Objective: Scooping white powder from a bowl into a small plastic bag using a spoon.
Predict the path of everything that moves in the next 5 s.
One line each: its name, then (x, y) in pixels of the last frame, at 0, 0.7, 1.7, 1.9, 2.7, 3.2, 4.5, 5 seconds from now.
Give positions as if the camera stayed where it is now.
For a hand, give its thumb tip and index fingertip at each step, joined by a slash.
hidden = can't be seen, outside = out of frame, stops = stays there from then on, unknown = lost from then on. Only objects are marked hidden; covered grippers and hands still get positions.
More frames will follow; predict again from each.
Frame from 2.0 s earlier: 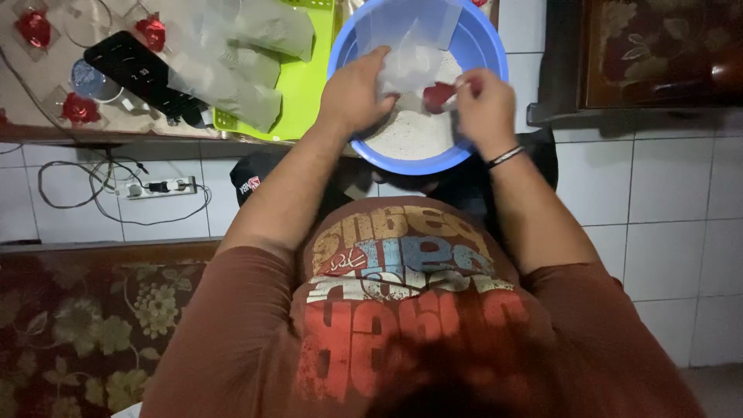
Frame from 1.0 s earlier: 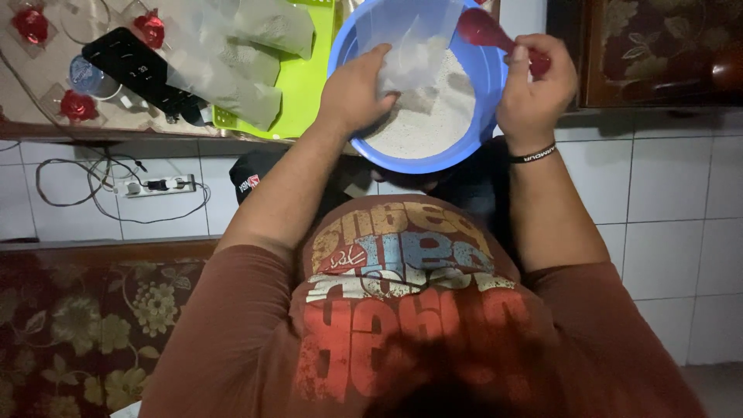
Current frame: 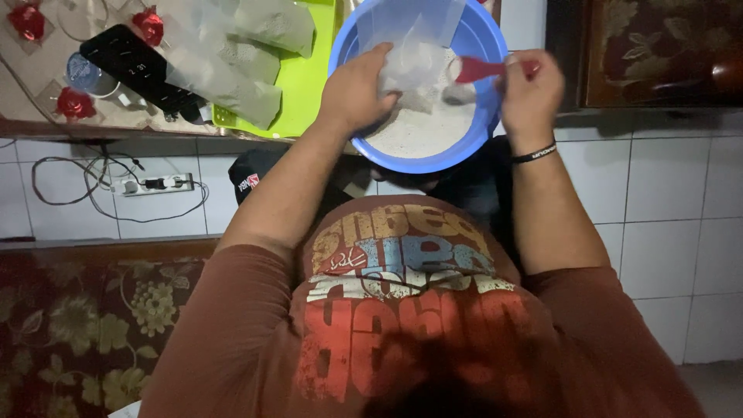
red plastic spoon: (490, 69) (433, 111) (477, 67) (440, 100) (494, 52) (419, 113) (442, 109) (442, 115)
small translucent plastic bag: (409, 66) (409, 66) (410, 66) (409, 64) (409, 65) (384, 52) (399, 56) (400, 55)
left hand: (396, 97)/(390, 44) (396, 97)/(390, 44) (396, 97)/(391, 43) (397, 96)/(390, 44) (397, 97)/(390, 44) (388, 77)/(370, 39) (393, 85)/(382, 40) (395, 86)/(384, 48)
right hand: (512, 58)/(510, 58) (444, 102)/(439, 103) (498, 59)/(494, 58) (454, 93)/(446, 94) (519, 50)/(517, 48) (432, 107)/(428, 108) (451, 95)/(450, 99) (450, 98)/(449, 103)

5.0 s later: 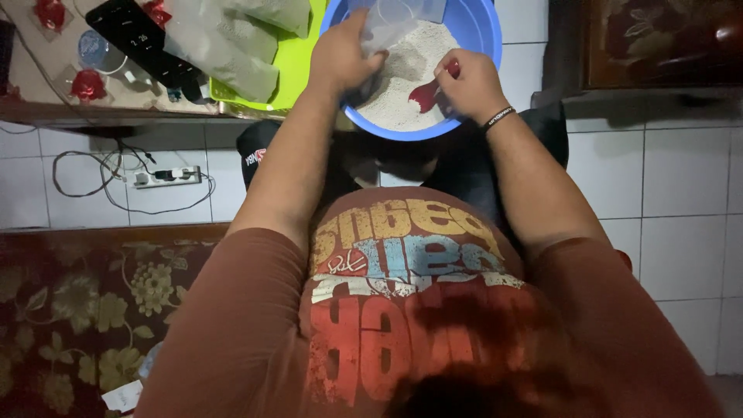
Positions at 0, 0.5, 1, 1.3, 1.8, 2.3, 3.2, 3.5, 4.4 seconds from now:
red plastic spoon: (432, 87) (432, 87) (442, 65) (478, 29) (488, 1) (441, 89) outside (442, 71) outside
small translucent plastic bag: (388, 26) (391, 34) (392, 30) (398, 38) stops
right hand: (439, 68)/(439, 74) (438, 73)/(437, 74) (463, 50)/(456, 51) (506, 15)/(499, 16) outside (445, 81)/(446, 81) outside (455, 62)/(448, 65) outside

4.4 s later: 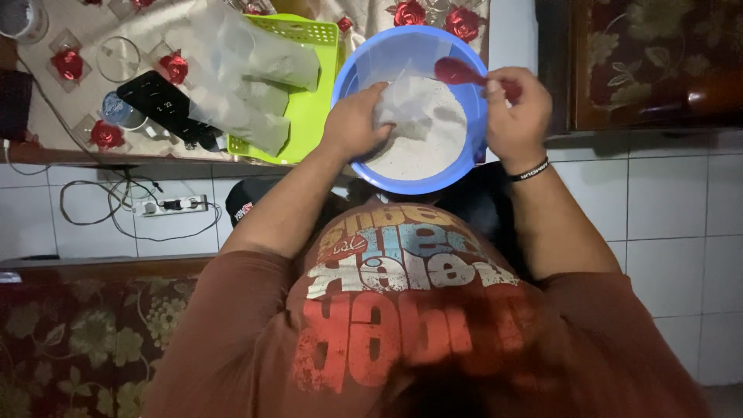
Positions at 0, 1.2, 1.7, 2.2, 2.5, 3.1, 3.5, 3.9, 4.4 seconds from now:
red plastic spoon: (475, 78) (469, 84) (409, 93) (402, 120) (440, 120) (434, 138) (472, 82) (452, 125) (465, 113)
small translucent plastic bag: (403, 102) (402, 101) (371, 89) (366, 92) (381, 93) (401, 101) stops
left hand: (390, 128)/(386, 83) (391, 130)/(389, 87) (381, 109)/(366, 76) (376, 110)/(362, 78) (389, 117)/(373, 80) (393, 128)/(388, 76) stops
right hand: (494, 79)/(488, 77) (488, 84)/(485, 84) (418, 91)/(415, 88) (407, 121)/(403, 122) (452, 114)/(446, 114) (444, 124)/(439, 128) (491, 86)/(487, 81) (463, 118)/(459, 115) (480, 100)/(476, 102)

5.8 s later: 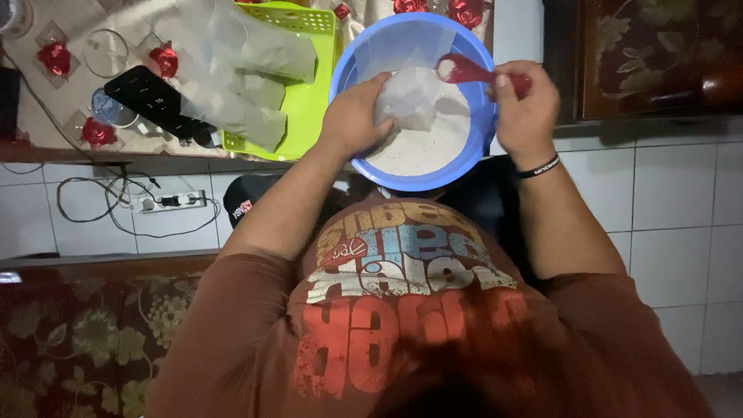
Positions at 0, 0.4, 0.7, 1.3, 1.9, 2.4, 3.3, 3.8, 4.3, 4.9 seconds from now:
red plastic spoon: (481, 75) (439, 122) (424, 140) (485, 68) (417, 142) (488, 69) (438, 126) (487, 73) (443, 136) (494, 75)
right hand: (502, 77)/(498, 72) (454, 117)/(446, 115) (431, 126)/(429, 130) (503, 72)/(500, 69) (424, 129)/(420, 133) (513, 70)/(506, 66) (454, 113)/(449, 115) (505, 73)/(500, 68) (452, 126)/(446, 130) (515, 75)/(509, 71)

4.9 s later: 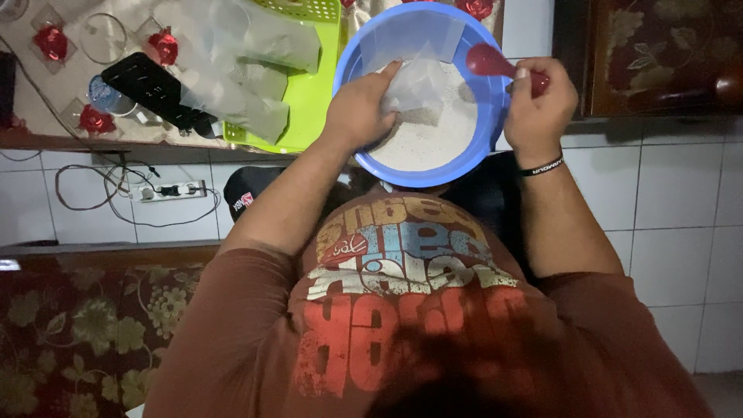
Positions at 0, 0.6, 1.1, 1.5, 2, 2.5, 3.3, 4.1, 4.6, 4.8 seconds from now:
red plastic spoon: (505, 70) (433, 137) (490, 71) (437, 132) (457, 120) (494, 77) (480, 102) (420, 141) (494, 86) (494, 70)
right hand: (526, 70)/(521, 66) (441, 124)/(438, 126) (513, 75)/(508, 71) (446, 124)/(441, 126) (475, 107)/(468, 109) (518, 72)/(512, 70) (498, 90)/(495, 91) (425, 137)/(422, 139) (516, 79)/(511, 81) (517, 73)/(513, 70)

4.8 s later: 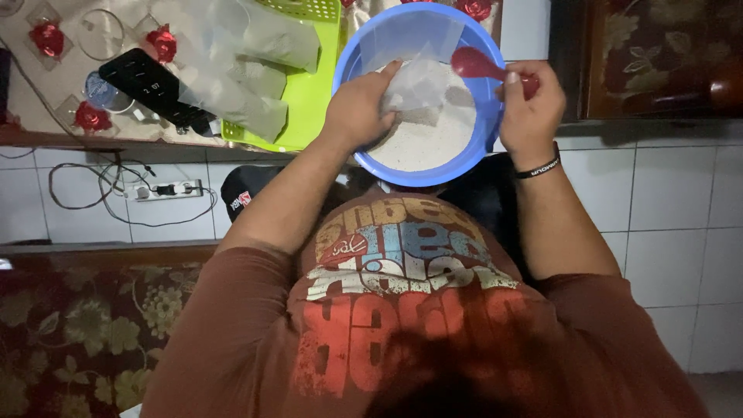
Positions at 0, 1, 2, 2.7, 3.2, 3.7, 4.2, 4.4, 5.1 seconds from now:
red plastic spoon: (491, 71) (481, 99) (429, 141) (462, 110) (431, 139) (502, 70) (414, 147) (423, 140) (481, 96)
right hand: (514, 73)/(510, 71) (500, 90)/(496, 91) (441, 127)/(436, 129) (480, 106)/(474, 104) (441, 125)/(438, 127) (525, 74)/(519, 70) (423, 138)/(418, 143) (433, 126)/(429, 128) (497, 92)/(493, 91)

